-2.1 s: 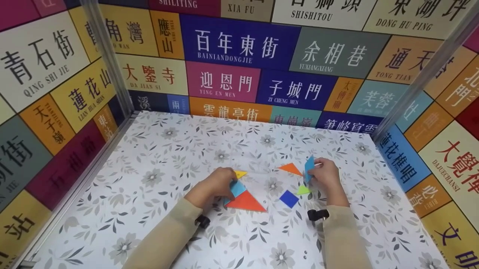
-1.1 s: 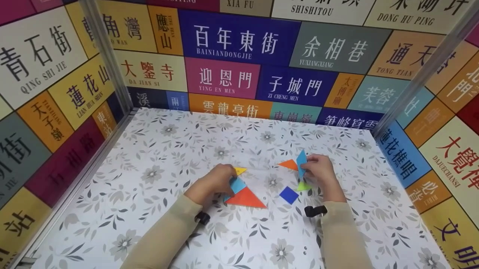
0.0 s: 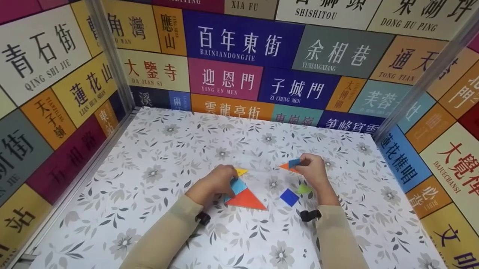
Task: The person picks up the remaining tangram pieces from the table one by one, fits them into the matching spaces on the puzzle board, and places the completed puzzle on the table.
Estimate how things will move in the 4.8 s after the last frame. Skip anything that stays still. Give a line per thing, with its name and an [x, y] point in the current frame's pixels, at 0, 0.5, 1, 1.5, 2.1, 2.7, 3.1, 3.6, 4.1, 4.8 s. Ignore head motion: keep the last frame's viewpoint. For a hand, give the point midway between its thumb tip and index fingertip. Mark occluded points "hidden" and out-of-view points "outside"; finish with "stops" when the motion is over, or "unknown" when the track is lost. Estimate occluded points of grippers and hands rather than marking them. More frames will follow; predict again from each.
light blue parallelogram tangram piece: [294, 163] [289, 166] [288, 167] [276, 166] [270, 169] [269, 179] [265, 187] [262, 191] stops
right hand: [300, 163] [291, 164] [287, 164] [279, 163] [276, 165] [276, 173] [271, 180] [268, 183] [269, 184] [270, 189]

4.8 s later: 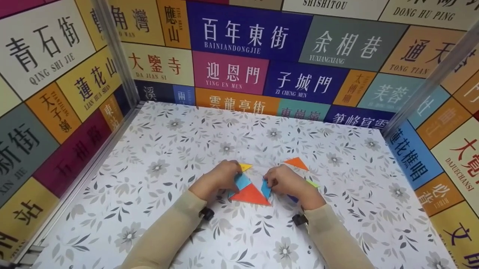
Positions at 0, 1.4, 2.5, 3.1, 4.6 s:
right hand: [275, 185] [273, 184] [272, 181] [277, 173] [293, 171]

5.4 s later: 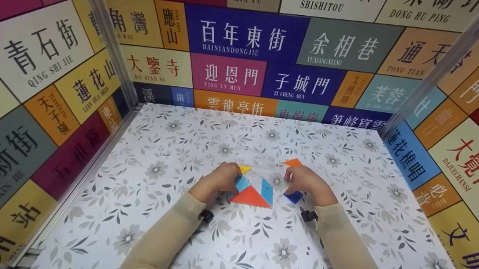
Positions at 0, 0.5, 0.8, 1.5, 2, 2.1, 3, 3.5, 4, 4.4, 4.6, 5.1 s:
dark blue square tangram piece: [294, 196] [295, 196] [295, 197] [295, 197] [296, 197] [296, 197] [297, 197] [298, 197] [294, 193] [291, 188] [289, 185] [285, 170]
right hand: [290, 184] [289, 186] [290, 186] [290, 186] [291, 187] [291, 188] [298, 187] [301, 185] [301, 182] [297, 179] [296, 176] [294, 162]

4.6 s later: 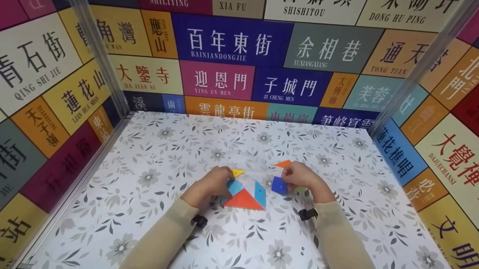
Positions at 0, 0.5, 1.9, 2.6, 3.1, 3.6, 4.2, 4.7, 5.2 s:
dark blue square tangram piece: [279, 186] [275, 172] [254, 173] [247, 175] [246, 176] stops
right hand: [288, 177] [285, 164] [264, 165] [257, 168] [256, 168] stops

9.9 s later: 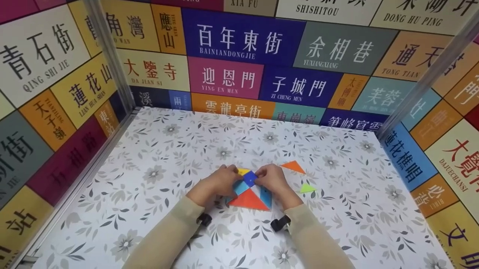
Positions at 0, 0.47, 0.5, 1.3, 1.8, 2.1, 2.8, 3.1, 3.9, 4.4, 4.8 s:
right hand: [260, 175] [259, 176] [259, 176] [259, 177] [259, 176] [259, 175] [263, 170] [273, 164] [297, 167] [309, 177] [310, 181]

